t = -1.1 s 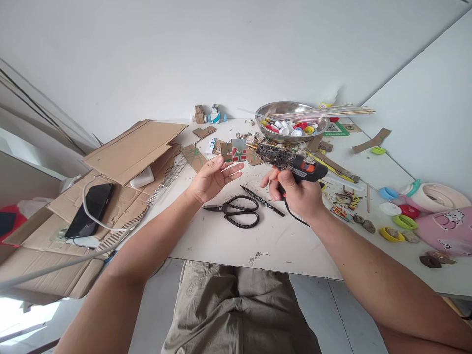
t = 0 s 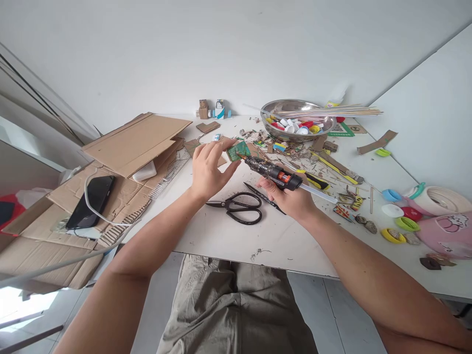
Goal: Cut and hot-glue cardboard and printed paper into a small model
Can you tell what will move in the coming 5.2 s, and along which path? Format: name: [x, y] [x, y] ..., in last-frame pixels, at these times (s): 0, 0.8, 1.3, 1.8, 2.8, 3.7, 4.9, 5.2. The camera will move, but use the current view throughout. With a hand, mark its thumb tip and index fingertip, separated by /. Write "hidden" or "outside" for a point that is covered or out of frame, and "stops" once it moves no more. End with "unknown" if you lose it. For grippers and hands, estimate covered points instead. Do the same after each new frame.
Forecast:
black hot glue gun: [274, 174] [276, 173] [275, 174] [278, 173] [298, 176] [290, 192] [291, 196] [291, 196]
small cardboard and printed paper model: [237, 151] [237, 151] [236, 151] [237, 151] [224, 142] [239, 159] [240, 169] [239, 173]
left hand: [239, 159]/[235, 145] [239, 158]/[234, 144] [238, 158]/[234, 144] [234, 157]/[232, 145] [218, 142]/[212, 130] [234, 164]/[229, 144] [238, 175]/[235, 160] [237, 177]/[236, 166]
right hand: [258, 179]/[262, 184] [260, 178]/[266, 185] [259, 178]/[265, 185] [260, 178]/[268, 184] [295, 189]/[302, 181] [294, 206]/[296, 196] [242, 172]/[241, 162] [242, 177]/[240, 167]

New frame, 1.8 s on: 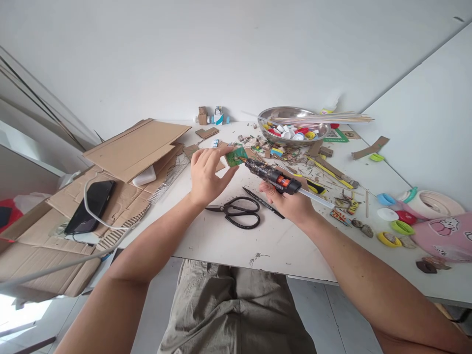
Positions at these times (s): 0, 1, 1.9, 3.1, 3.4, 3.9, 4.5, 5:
black hot glue gun: [274, 178] [295, 181] [287, 196] [288, 200] stops
small cardboard and printed paper model: [235, 156] [223, 148] [237, 164] [239, 173] [237, 178] stops
left hand: [232, 162]/[230, 150] [216, 147]/[211, 136] [233, 169]/[227, 149] [237, 180]/[233, 165] [235, 182]/[234, 171] [234, 182]/[235, 172] [232, 182]/[233, 171] [232, 179]/[232, 168]
right hand: [257, 183]/[265, 189] [292, 194]/[298, 185] [292, 210]/[293, 200] [241, 177]/[239, 167] [241, 181]/[238, 172] [243, 181]/[236, 172] [241, 180]/[234, 173] [272, 168]/[268, 162]

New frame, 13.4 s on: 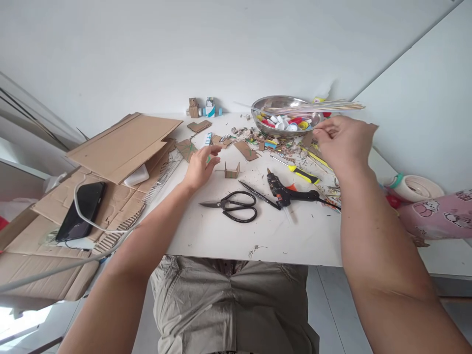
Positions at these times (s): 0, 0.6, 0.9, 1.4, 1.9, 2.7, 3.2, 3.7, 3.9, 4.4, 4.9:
white bottle cap: hidden hidden hidden [282, 125] [262, 138] [224, 157] [224, 158] [216, 151] [209, 145] [204, 143] [208, 143]
white bottle cap: hidden hidden hidden hidden [264, 144] [254, 172] [249, 176] [247, 177] [247, 177] [247, 177] hidden
black scissors: [233, 206] [233, 206] [233, 206] [233, 206] [233, 206] [233, 206] [233, 206] [233, 206] [230, 207] [229, 211] [234, 173]
left hand: [218, 158]/[220, 150] [209, 153]/[214, 154] [212, 152]/[218, 155] [219, 156]/[220, 163] [226, 155]/[225, 157] [232, 165]/[228, 146] [233, 166]/[228, 144] [223, 151]/[219, 140] [201, 133]/[209, 134] [197, 135]/[206, 135] [202, 135]/[211, 136]
right hand: [306, 134]/[308, 134] [285, 140]/[286, 143] [291, 127]/[285, 124] [280, 130]/[276, 128] [256, 142]/[249, 139] [251, 170]/[244, 171] [251, 173]/[243, 175] [235, 214]/[228, 207] [244, 209]/[236, 206] [239, 211]/[230, 208] [227, 179]/[226, 179]

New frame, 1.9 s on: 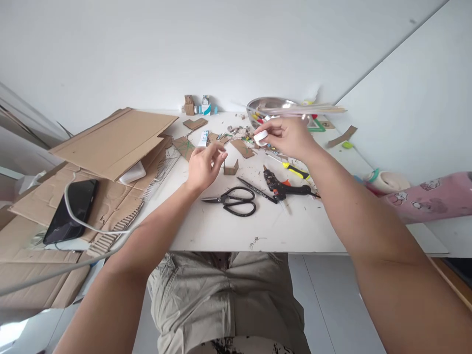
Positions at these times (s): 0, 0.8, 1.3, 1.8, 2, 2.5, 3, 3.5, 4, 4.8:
white bottle cap: [260, 136] [223, 154] [224, 154] [217, 147] [208, 141] [203, 140] [207, 140] [209, 140] [209, 139] [214, 138]
white bottle cap: [262, 142] [251, 169] [246, 172] [246, 173] [246, 173] [246, 173] hidden hidden hidden hidden
black scissors: [233, 201] [233, 201] [233, 201] [233, 201] [230, 203] [229, 206] [236, 169] stops
left hand: [226, 152]/[223, 155] [231, 162]/[226, 143] [232, 163]/[227, 141] [224, 148]/[219, 137] [201, 130]/[208, 131] [196, 132]/[204, 133] [202, 131]/[210, 133] [203, 130]/[212, 133] [205, 132]/[213, 135] [215, 137]/[208, 138]
right hand: [254, 140]/[247, 137] [248, 167]/[241, 168] [248, 170]/[240, 172] [235, 210]/[227, 203] [243, 204]/[234, 202] [238, 207]/[229, 204] [228, 175]/[227, 175] [229, 173]/[230, 173] [231, 172]/[231, 171] [227, 174]/[236, 175]

